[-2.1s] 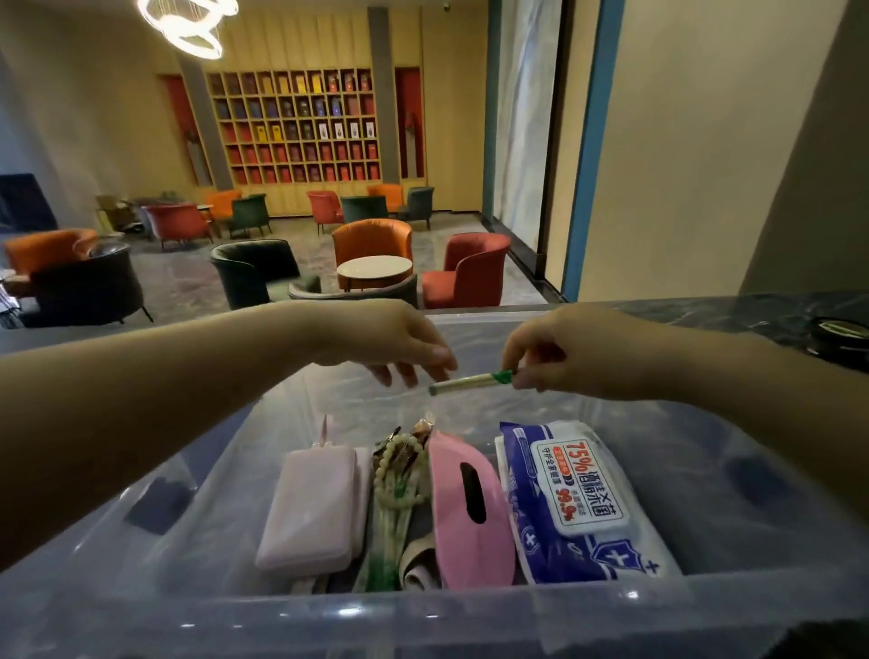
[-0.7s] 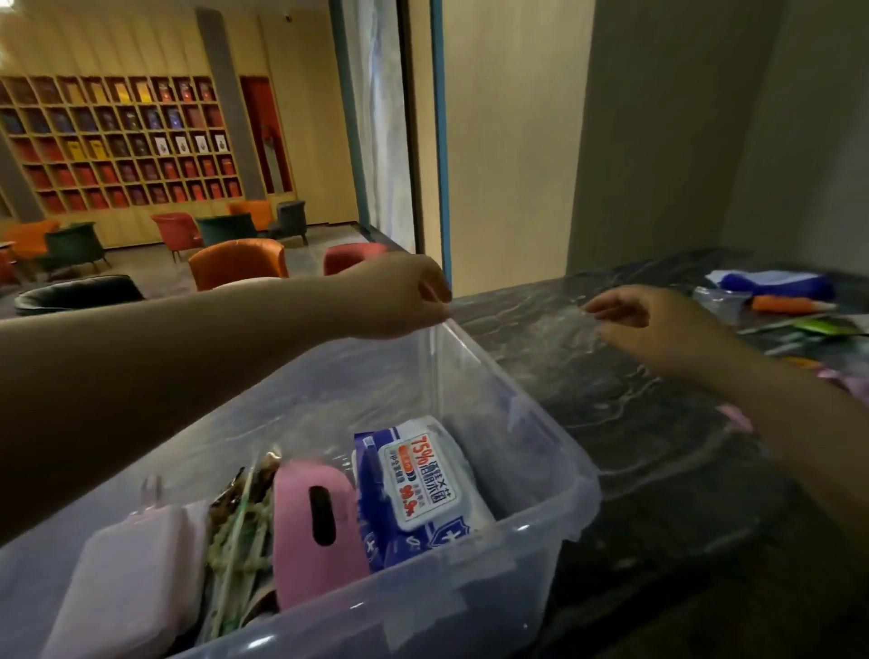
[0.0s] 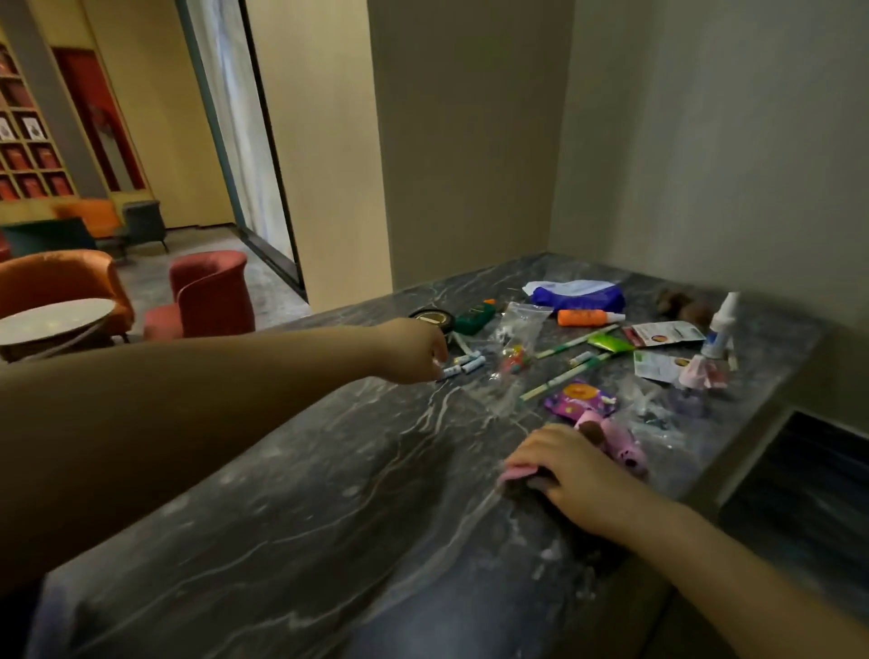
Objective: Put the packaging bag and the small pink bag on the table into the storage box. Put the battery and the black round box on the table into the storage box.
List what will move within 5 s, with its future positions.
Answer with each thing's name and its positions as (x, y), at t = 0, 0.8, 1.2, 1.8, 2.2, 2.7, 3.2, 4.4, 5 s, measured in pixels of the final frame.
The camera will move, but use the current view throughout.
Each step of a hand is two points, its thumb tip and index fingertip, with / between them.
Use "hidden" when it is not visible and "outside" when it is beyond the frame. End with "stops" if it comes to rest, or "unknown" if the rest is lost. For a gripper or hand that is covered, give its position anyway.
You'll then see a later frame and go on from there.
clear bag of colorful beads: (512, 356) (494, 348) (317, 326) outside hidden outside stops
small pink sachet: (520, 472) (508, 451) (384, 401) outside outside outside outside hidden hidden
left hand: (444, 369)/(447, 362) (476, 306)/(469, 314) (300, 210)/(288, 236) outside outside outside outside (382, 349)/(383, 343) (452, 379)/(437, 374)
right hand: (528, 479)/(498, 461) (509, 447)/(497, 445) (377, 408)/(374, 401) outside outside outside outside (480, 362)/(461, 346) (475, 365)/(458, 345)

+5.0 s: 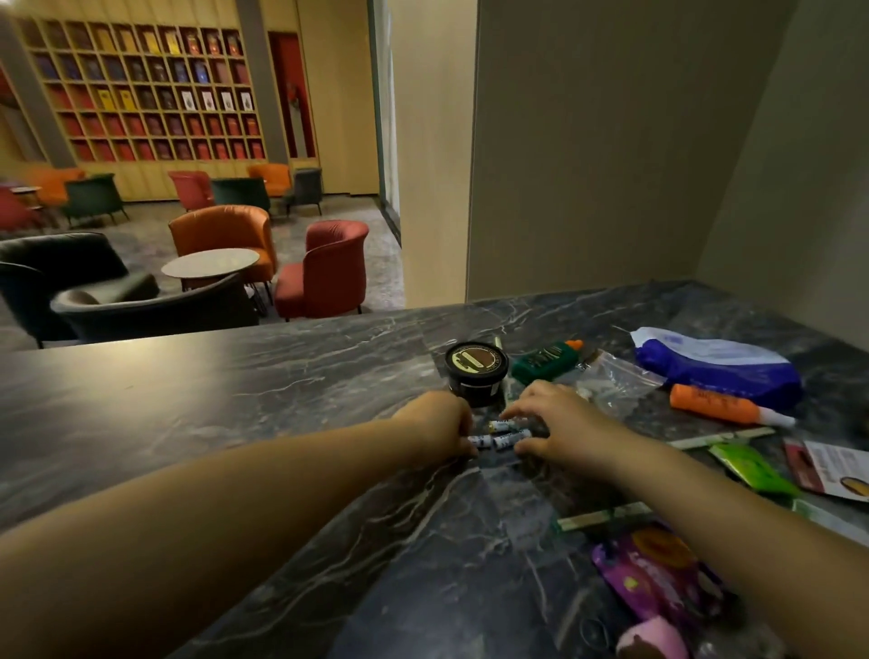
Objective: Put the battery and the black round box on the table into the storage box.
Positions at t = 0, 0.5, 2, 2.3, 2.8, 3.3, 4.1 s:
white battery: (478, 442) (434, 452) outside outside outside hidden hidden
pair of white batteries: (509, 432) (515, 438) outside outside outside outside outside
left hand: (476, 452)/(460, 437) (434, 461)/(421, 451) outside outside outside outside outside
right hand: (509, 444)/(497, 407) (511, 455)/(504, 426) outside outside outside outside (167, 419)/(159, 398)

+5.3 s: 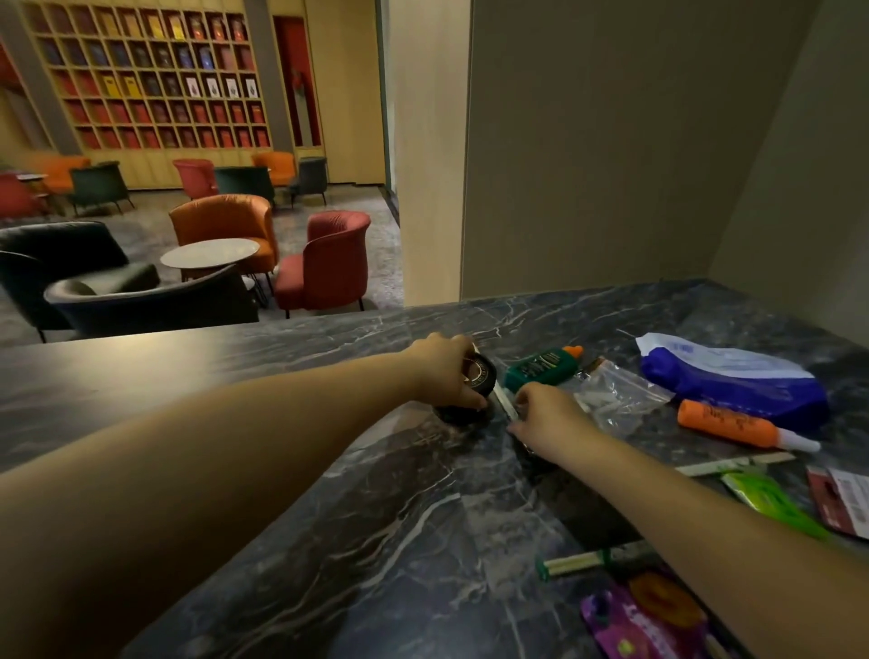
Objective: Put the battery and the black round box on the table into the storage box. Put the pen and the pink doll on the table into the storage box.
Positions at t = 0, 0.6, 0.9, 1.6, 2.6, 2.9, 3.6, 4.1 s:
round black jar: (468, 385) (236, 377) outside hidden outside outside outside outside
wrapped chopsticks: (505, 402) (368, 354) outside hidden hidden hidden hidden hidden
left hand: (487, 407)/(470, 352) (275, 395)/(289, 310) outside unknown
right hand: (509, 423)/(518, 409) (426, 371)/(413, 375) (59, 367)/(39, 368) outside outside outside (356, 572)/(343, 511) (756, 554)/(722, 504)

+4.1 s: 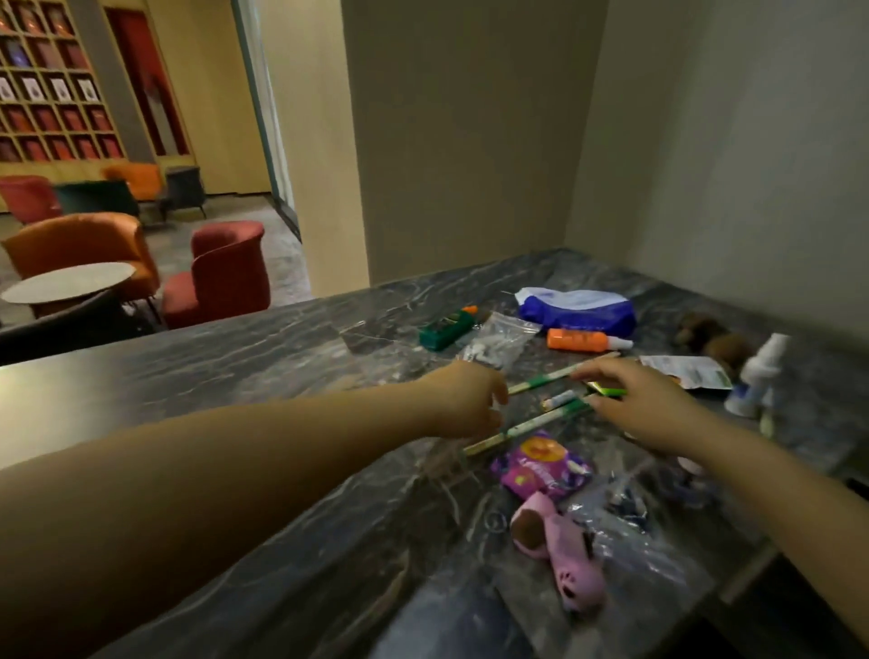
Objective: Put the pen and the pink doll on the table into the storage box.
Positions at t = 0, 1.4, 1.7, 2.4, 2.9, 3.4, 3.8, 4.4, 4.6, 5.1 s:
wrapped chopsticks: (527, 427) (285, 393) outside hidden hidden hidden hidden hidden hidden hidden
white battery: (559, 399) (390, 346) outside hidden hidden outside outside hidden hidden hidden
left hand: (503, 417)/(502, 401) (222, 390)/(219, 395) outside unknown
right hand: (587, 400)/(566, 376) (393, 345)/(388, 345) outside unknown

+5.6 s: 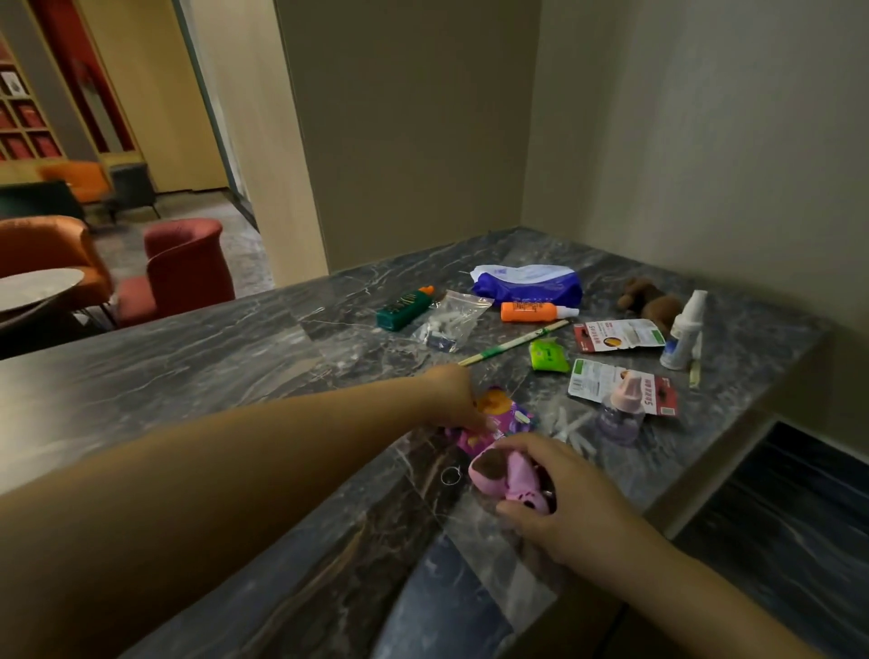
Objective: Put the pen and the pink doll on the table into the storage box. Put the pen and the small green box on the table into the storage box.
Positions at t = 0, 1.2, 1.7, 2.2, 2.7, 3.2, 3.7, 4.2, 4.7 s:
purple snack packet: (492, 419) outside hidden hidden outside outside stops
left hand: (493, 424)/(460, 426) outside unknown
right hand: (497, 501)/(488, 443) outside unknown

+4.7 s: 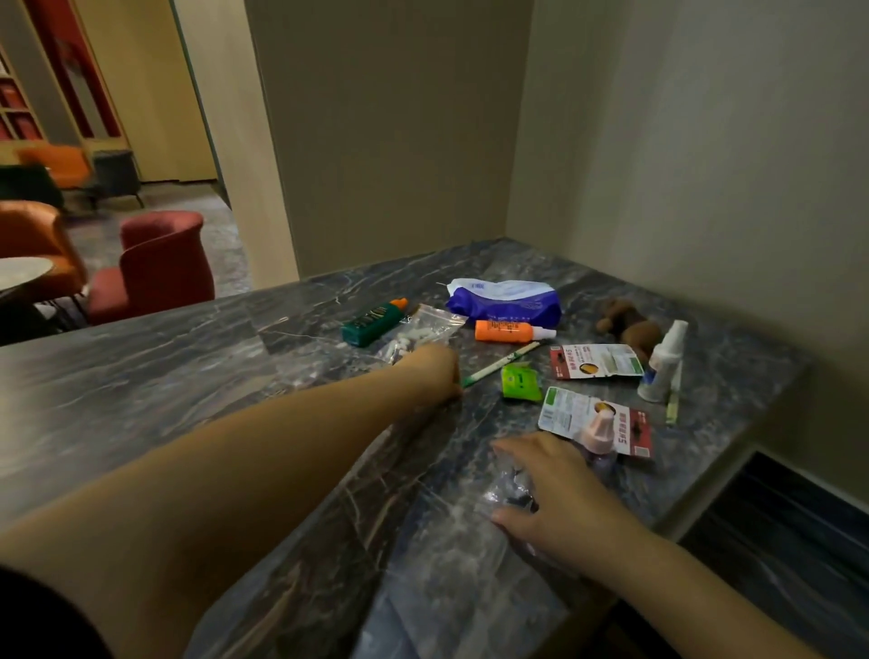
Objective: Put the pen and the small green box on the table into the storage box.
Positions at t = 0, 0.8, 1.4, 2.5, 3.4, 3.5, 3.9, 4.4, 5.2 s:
wrapped chopsticks: (500, 363) (232, 369) hidden hidden hidden hidden hidden hidden hidden
clear bag of small dark parts: (513, 492) (256, 464) hidden hidden hidden hidden hidden hidden hidden
left hand: (460, 389)/(447, 384) (152, 363)/(161, 356) unknown
right hand: (484, 501)/(486, 426) (259, 453)/(243, 426) unknown

